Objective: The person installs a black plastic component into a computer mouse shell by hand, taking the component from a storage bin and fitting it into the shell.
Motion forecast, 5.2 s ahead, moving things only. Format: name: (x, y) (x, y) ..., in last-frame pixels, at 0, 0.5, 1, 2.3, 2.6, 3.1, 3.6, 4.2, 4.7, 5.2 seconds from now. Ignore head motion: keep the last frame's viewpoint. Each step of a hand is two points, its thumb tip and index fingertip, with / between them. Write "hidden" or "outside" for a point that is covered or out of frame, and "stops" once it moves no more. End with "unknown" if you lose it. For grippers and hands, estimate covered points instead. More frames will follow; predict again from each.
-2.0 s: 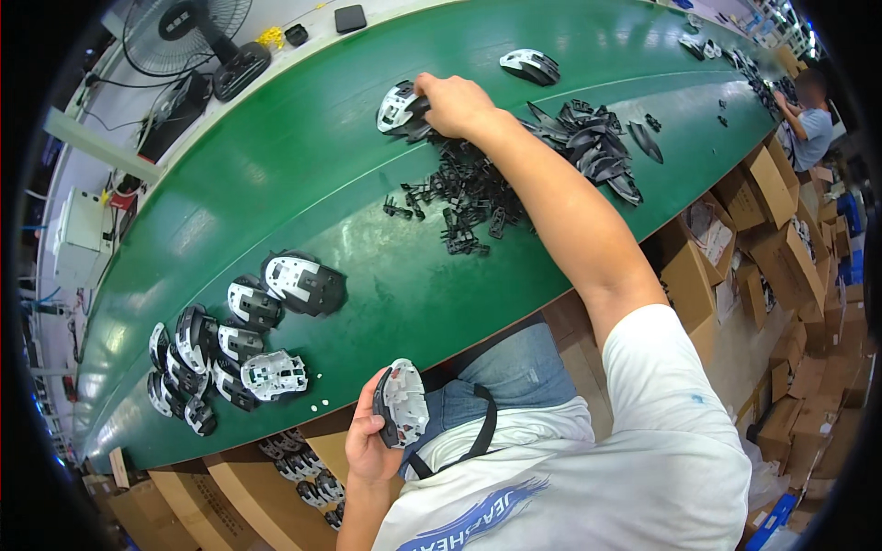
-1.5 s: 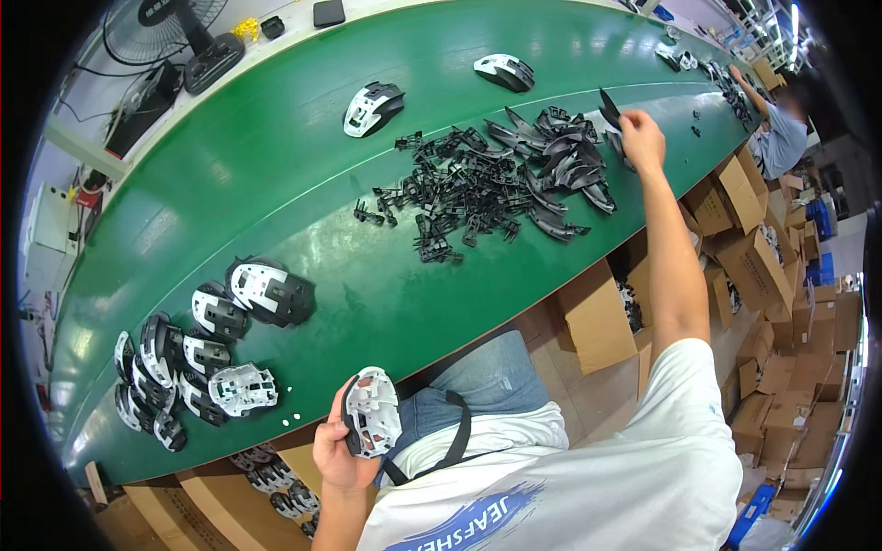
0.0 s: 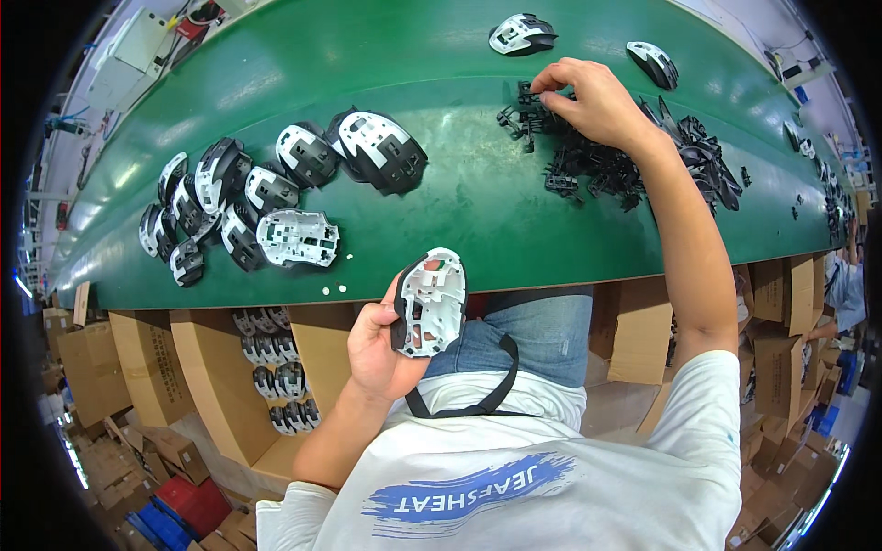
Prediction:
white and black mouse shell: (429, 302) (405, 285) (418, 284) (436, 307) (443, 309) (451, 311) (455, 320) (444, 310) (434, 317) (434, 320)
small black plastic bracket: (529, 96) (507, 167) (498, 229) (441, 309) (440, 322) (448, 323) (453, 337) (442, 326) (433, 327) (430, 326)
left hand: (383, 306)/(428, 263) (354, 271)/(403, 240) (362, 266)/(414, 237) (389, 283)/(439, 259) (393, 285)/(446, 260) (397, 288)/(449, 264) (409, 299)/(453, 275) (404, 300)/(440, 267) (388, 315)/(425, 274) (392, 325)/(420, 275)
right hand: (546, 95)/(538, 80) (531, 168)/(523, 153) (506, 239)/(502, 223) (471, 348)/(454, 338) (470, 360)/(452, 349) (476, 358)/(459, 348) (480, 359)/(467, 348) (465, 344)/(461, 338) (464, 350)/(465, 344) (460, 345)/(457, 326)

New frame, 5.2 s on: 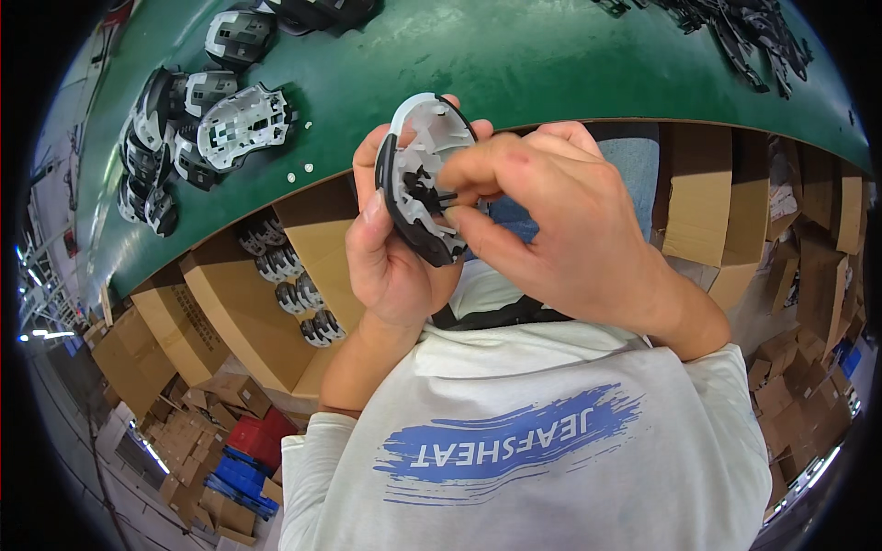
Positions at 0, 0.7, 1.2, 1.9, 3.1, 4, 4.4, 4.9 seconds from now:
white and black mouse shell: (427, 179) (462, 209) (484, 199) (453, 176) (386, 195) (377, 162) (367, 193) (394, 198)
small black plastic bracket: (426, 190) (470, 203) (478, 187) (451, 179) (373, 199) (378, 161) (369, 195) (392, 206)
left hand: (359, 200)/(396, 116) (316, 196)/(418, 129) (385, 187)/(483, 120) (394, 216)/(429, 100) (348, 280)/(314, 134) (266, 203)/(318, 91) (311, 336)/(306, 108) (363, 289)/(343, 128)
right hand: (476, 213)/(462, 183) (524, 159)/(465, 127) (559, 204)/(548, 157) (499, 300)/(476, 226) (465, 297)/(434, 247) (461, 277)/(444, 206) (456, 307)/(428, 230) (465, 299)/(438, 241)

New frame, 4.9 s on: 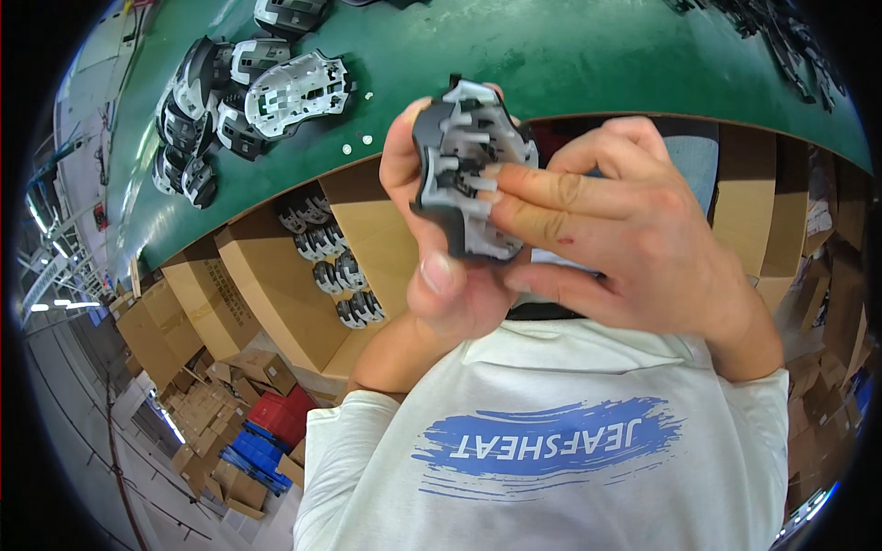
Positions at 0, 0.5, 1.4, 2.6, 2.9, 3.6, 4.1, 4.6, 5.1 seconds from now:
white and black mouse shell: (473, 169) (468, 143) (476, 151) (473, 157) (440, 142) (283, 295) (350, 188) hidden hidden
small black plastic bracket: (466, 179) (467, 142) (484, 143) (467, 156) (435, 139) hidden hidden hidden hidden
left hand: (442, 261)/(412, 96) (356, 183)/(442, 68) (375, 125)/(454, 48) (410, 160)/(454, 99) (337, 146)/(410, 65) (272, 292)/(268, 287) (365, 183)/(339, 180) (310, 209)/(299, 207) outside
right hand: (530, 284)/(509, 220) (515, 267)/(514, 186) (563, 259)/(561, 194) (521, 267)/(498, 207) (535, 231)/(510, 191) (587, 23)/(574, 6) (582, 15)/outside (560, 17)/(553, 1) outside

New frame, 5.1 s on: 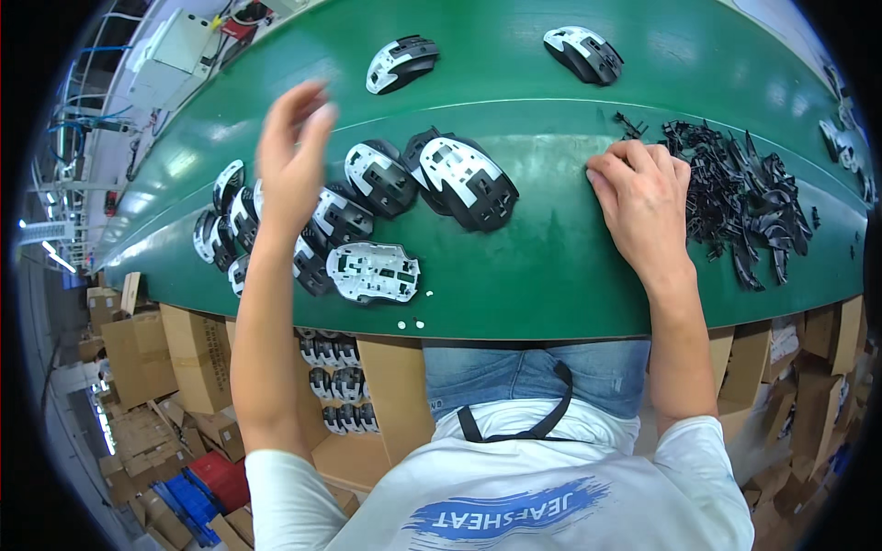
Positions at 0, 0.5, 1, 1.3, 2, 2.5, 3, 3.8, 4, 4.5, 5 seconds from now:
white and black mouse shell: (402, 63) (402, 105) (501, 318) (505, 334) (517, 340) (518, 343) (526, 344) (527, 346) (524, 347) (515, 347) (507, 346)
small black plastic bracket: hidden (619, 246) (542, 344) (522, 350) (524, 345) (530, 368) (525, 352) (520, 348) (517, 353) (511, 352) (505, 352)
left hand: (328, 114)/(316, 85) (355, 74)/(409, 59) (436, 311)/(507, 274) (444, 324)/(511, 296) (459, 330)/(523, 308) (462, 338)/(525, 307) (482, 345)/(533, 309) (472, 353)/(525, 307) (483, 367)/(522, 308) (495, 384)/(506, 311) (443, 371)/(502, 310)
right hand: (600, 174)/(602, 159) (607, 251)/(606, 231) (554, 345)/(550, 325) (541, 358)/(536, 345) (551, 372)/(538, 369) (548, 367)/(549, 354) (535, 349)/(545, 356) (539, 412)/(529, 389) (532, 421)/(527, 387) (526, 420)/(520, 385) (524, 418)/(524, 388)

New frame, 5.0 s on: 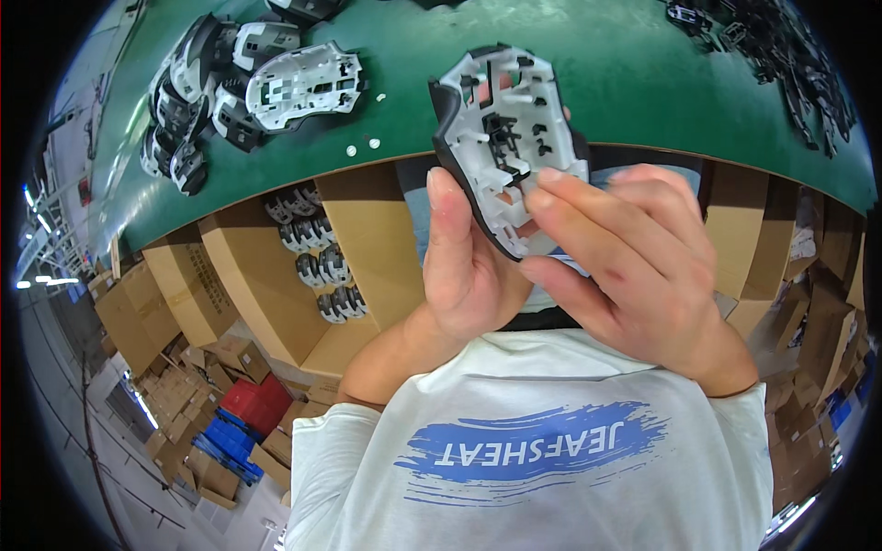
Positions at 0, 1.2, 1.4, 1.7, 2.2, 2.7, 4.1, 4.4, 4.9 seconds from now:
white and black mouse shell: (507, 149) (525, 153) (536, 159) (524, 177) (475, 150) (465, 139) (582, 204) (338, 213) (295, 244)
small black plastic bracket: (504, 146) (527, 153) (553, 154) (537, 175) (473, 145) (466, 134) hidden hidden hidden
left hand: (400, 183)/(491, 89) (463, 205)/(492, 81) (458, 227)/(511, 97) (487, 215)/(502, 142) (359, 183)/(456, 88) (334, 160)/(435, 58) (614, 293)/(554, 114) (358, 243)/(308, 180) (309, 246)/(284, 253)
right hand: (545, 265)/(543, 206) (562, 289)/(563, 199) (558, 302)/(556, 212) (554, 313)/(545, 234) (529, 271)/(508, 198) (557, 249)/(534, 220) (599, 217)/(599, 180) (624, 140)/(612, 94) (649, 70)/(638, 46)

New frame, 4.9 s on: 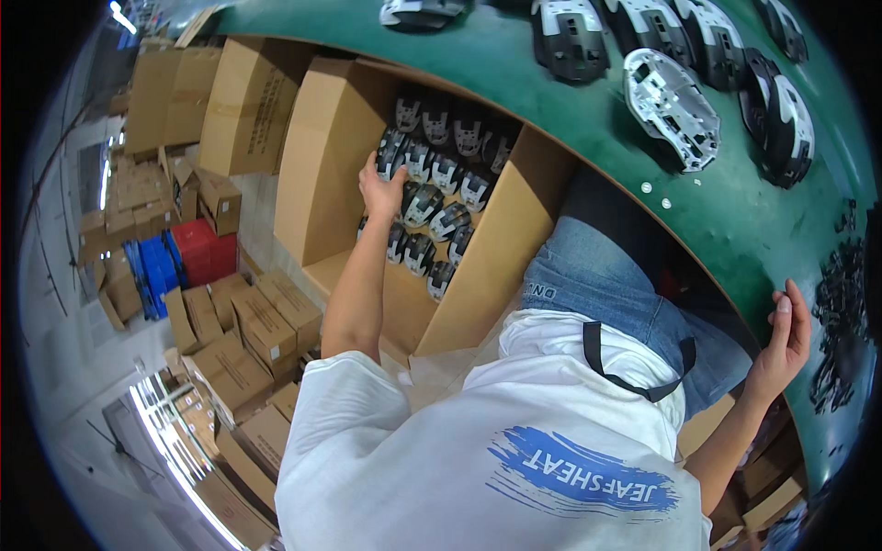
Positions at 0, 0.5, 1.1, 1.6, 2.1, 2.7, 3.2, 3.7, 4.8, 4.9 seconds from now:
white and black mouse shell: hidden hidden (761, 8) (843, 162) (771, 302) (741, 284) (736, 280) (753, 308) (750, 378) (736, 382)
small black plastic bracket: hidden hidden hidden (835, 306) (780, 351) (771, 341) (761, 322) (744, 352) (753, 377) (740, 378)
left hand: (403, 168)/(371, 153) (369, 133)/(349, 127) unknown
right hand: (785, 301)/(789, 280) (766, 292)/(771, 276) (834, 227)/(838, 217) (828, 299)/(843, 283) (767, 353)/(785, 337) (758, 341)/(790, 311) (752, 328)/(768, 318) (753, 357)/(761, 350) (766, 358)/(776, 327) (763, 360)/(772, 331)

